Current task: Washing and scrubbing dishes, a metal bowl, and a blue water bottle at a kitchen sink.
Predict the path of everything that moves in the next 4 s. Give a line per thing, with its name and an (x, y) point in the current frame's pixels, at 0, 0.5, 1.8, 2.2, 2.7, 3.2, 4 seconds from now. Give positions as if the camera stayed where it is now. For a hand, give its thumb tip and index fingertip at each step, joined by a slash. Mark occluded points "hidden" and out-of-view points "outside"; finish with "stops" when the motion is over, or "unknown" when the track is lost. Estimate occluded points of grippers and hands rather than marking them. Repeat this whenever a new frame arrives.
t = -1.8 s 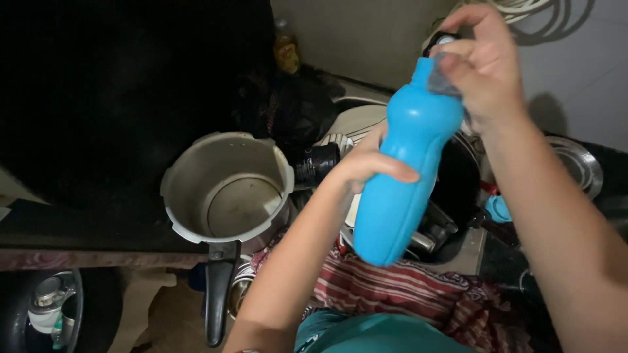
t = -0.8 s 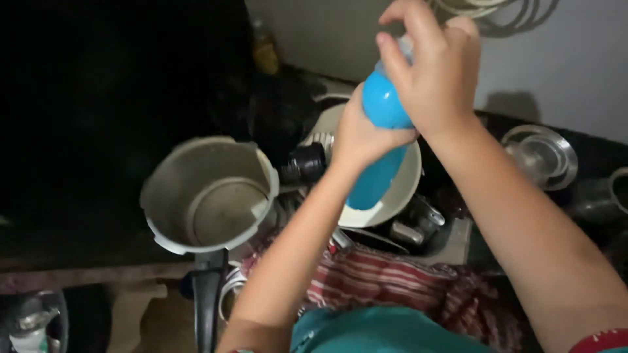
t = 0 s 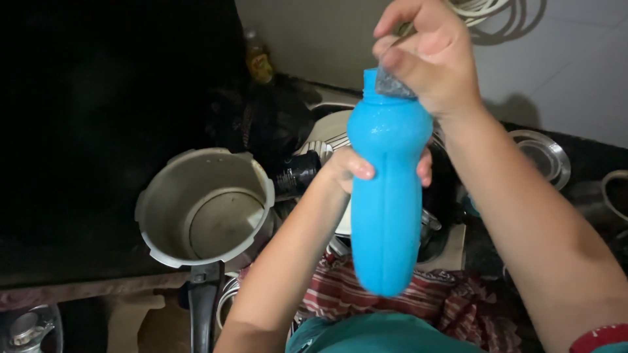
blue plastic water bottle: (388, 186) (389, 199) (374, 150) (362, 156) (350, 146) (336, 146) (376, 157)
grey-blue scrub pad: (394, 82) (409, 96) (404, 114) (385, 151) (396, 170) (390, 179) (416, 173)
left hand: (371, 170)/(427, 139) (370, 200)/(431, 160) (385, 196)/(360, 114) (359, 153)/(340, 116) (341, 130)/(333, 106) (320, 133)/(321, 110) (394, 174)/(380, 122)
right hand: (379, 63)/(385, 33) (424, 88)/(386, 48) (420, 111)/(380, 98) (382, 140)/(368, 137) (366, 192)/(382, 151) (367, 201)/(381, 153) (428, 154)/(409, 147)

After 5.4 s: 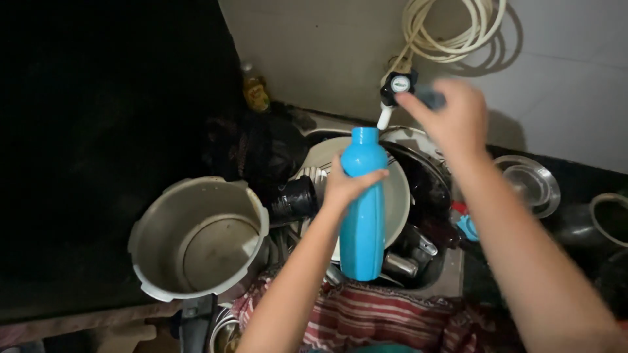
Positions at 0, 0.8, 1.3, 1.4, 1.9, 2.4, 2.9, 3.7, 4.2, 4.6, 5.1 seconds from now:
blue plastic water bottle: (363, 206) (370, 202) (370, 202) (369, 203) (369, 200) (370, 199) (365, 200) (373, 190) (395, 195) (433, 185) (422, 199)
grey-blue scrub pad: (430, 99) (410, 108) (400, 113) (404, 113) (406, 115) (403, 114) (385, 91) (418, 196) (437, 260) (532, 203) (444, 253)
black tap knob: (399, 85) (392, 91) (393, 94) (394, 94) (392, 97) (391, 98) (395, 93) (408, 81) stops
left hand: (383, 170)/(349, 150) (394, 180)/(364, 149) (393, 180)/(362, 147) (393, 181)/(362, 147) (394, 179)/(362, 145) (394, 179)/(363, 144) (392, 179)/(361, 147) (391, 224)/(369, 156) (384, 193)/(376, 157) (342, 174)/(355, 171) (371, 131)/(379, 133)
right hand: (396, 106)/(427, 106) (407, 113)/(386, 116) (414, 118)/(381, 99) (418, 118)/(382, 103) (422, 120)/(383, 109) (419, 111)/(382, 110) (380, 97)/(405, 100) (421, 176)/(408, 175) (461, 221)/(425, 213) (487, 195)/(524, 152) (484, 217)/(457, 210)

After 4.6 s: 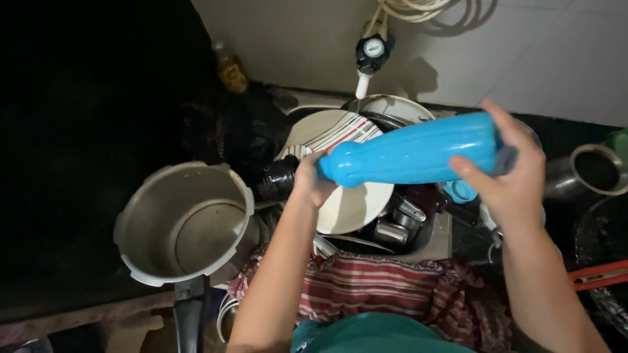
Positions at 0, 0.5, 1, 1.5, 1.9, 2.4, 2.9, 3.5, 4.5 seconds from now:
blue plastic water bottle: (412, 152) (403, 167) (402, 145) (427, 175) (464, 158) (489, 143) (536, 121) (434, 149) (431, 173)
grey-blue scrub pad: (505, 159) (428, 219) (455, 161) (428, 220) (569, 171) (597, 136) outside (554, 195) hidden
left hand: (322, 150)/(336, 146) (344, 100)/(353, 103) (337, 145)/(353, 144) (415, 95)/(408, 94) (363, 131)/(375, 130) (408, 150)/(421, 157) (406, 142)/(411, 154) (427, 129)/(408, 97) (445, 160)/(444, 123)
right hand: (461, 155)/(496, 107) (465, 180)/(439, 175) (413, 155)/(436, 100) (465, 184)/(434, 174) (516, 160)/(540, 135) (513, 152)/(560, 86) (547, 135)/(615, 66) (522, 183)/(520, 184) (443, 208)/(436, 158)

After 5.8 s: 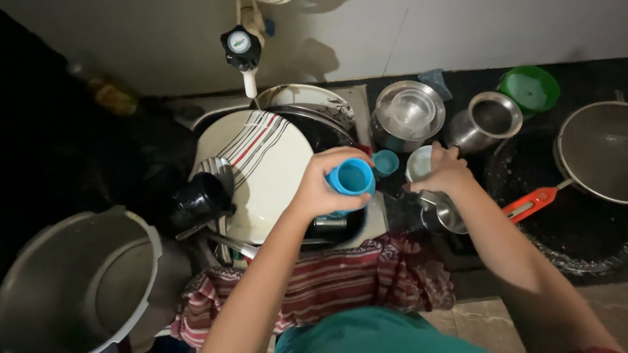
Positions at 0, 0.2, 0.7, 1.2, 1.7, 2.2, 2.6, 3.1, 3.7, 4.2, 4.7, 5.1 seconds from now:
blue plastic water bottle: (348, 188) (350, 188) (357, 190) (353, 193) (353, 194) (339, 196) (310, 193) (252, 197) (257, 192) (255, 194) (248, 191) (250, 186)
blue bottle cap: (385, 163) (385, 163) (385, 163) (385, 163) (385, 163) (385, 163) (385, 163) (385, 163) (385, 163) (385, 163) (385, 163) (369, 172)
small white soap bowl: (428, 167) (430, 168) (436, 156) (388, 165) (389, 164) (446, 164) (421, 177) (418, 188) (411, 210) stops
black tap knob: (238, 42) (238, 42) (238, 42) (238, 42) (238, 42) (238, 42) (238, 42) (238, 42) (231, 74) (217, 74) (228, 51) (220, 53)
left hand: (366, 200)/(367, 170) (367, 197)/(367, 169) (378, 199)/(376, 168) (378, 197)/(378, 166) (378, 198)/(378, 166) (361, 195)/(358, 166) (321, 182)/(316, 150) (268, 143)/(262, 137) (271, 133)/(268, 128) (270, 135)/(269, 129) (268, 152)/(271, 137) (262, 194)/(270, 159)
right hand: (410, 192)/(437, 143) (419, 190)/(435, 141) (452, 191)/(437, 103) (434, 182)/(388, 112) (435, 184)/(388, 109) (435, 182)/(462, 122) (404, 186)/(415, 152) (248, 84)/(270, 48) (257, 96)/(248, 99) (258, 94)/(236, 98) (246, 79)/(269, 52) (368, 174)/(381, 158)

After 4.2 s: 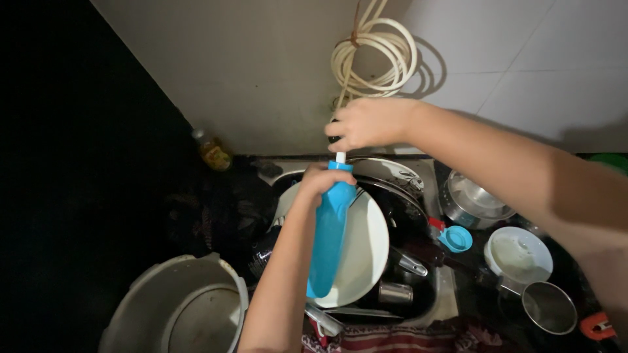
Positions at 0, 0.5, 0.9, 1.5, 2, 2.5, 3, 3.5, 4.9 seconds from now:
blue plastic water bottle: (330, 230) (331, 226) (350, 218) (352, 242) (347, 244) (379, 222) (407, 245) (401, 246) (434, 232)
blue bottle cap: (456, 239) (456, 239) (442, 222) (431, 191) (379, 217) (357, 162) (380, 168) (360, 166) (406, 160)
black tap knob: (341, 127) (345, 111) stops
left hand: (351, 179)/(348, 174) (354, 193)/(354, 181) (360, 226)/(368, 198) (384, 232)/(385, 206) (377, 244)/(378, 172) (375, 199)/(364, 150) (344, 180)/(334, 147) (359, 169)/(361, 152) (320, 173)/(325, 173)
right hand: (355, 144)/(335, 146) (341, 132)/(360, 112) (435, 225)/(448, 211) (434, 188)/(431, 161) (378, 220)/(393, 206) (398, 268)/(402, 207) (436, 296)/(404, 233) (440, 275)/(403, 247) (462, 270)/(458, 224)

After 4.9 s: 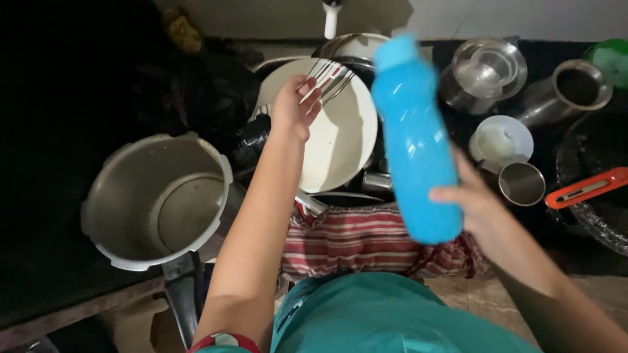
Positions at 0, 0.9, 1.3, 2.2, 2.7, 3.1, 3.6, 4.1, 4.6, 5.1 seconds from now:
blue plastic water bottle: (417, 145) (472, 124) (427, 178) (485, 140) (593, 107) (475, 143) (372, 158) (353, 138) (369, 132) (372, 132)
blue bottle cap: (396, 52) (486, 20) (358, 108) (394, 125) (394, 148) (365, 117) outside outside (315, 73) (318, 85)
black tap knob: outside outside outside outside outside outside outside (328, 13) stops
left hand: (300, 78)/(306, 78) (318, 69)/(320, 62) (371, 100)/(372, 100) (389, 145)/(403, 104) (409, 150)/(383, 158) (374, 140)/(360, 104) outside outside (309, 54)/(318, 50) (301, 52)/(322, 63)
right hand: (440, 182)/(444, 138) (482, 168)/(468, 131) (449, 213)/(426, 148) (530, 181)/(510, 110) (596, 119)/(536, 95) (536, 180)/(501, 111) (392, 177)/(378, 157) (365, 151)/(359, 139) (368, 154)/(376, 126) (373, 157)/(381, 128)

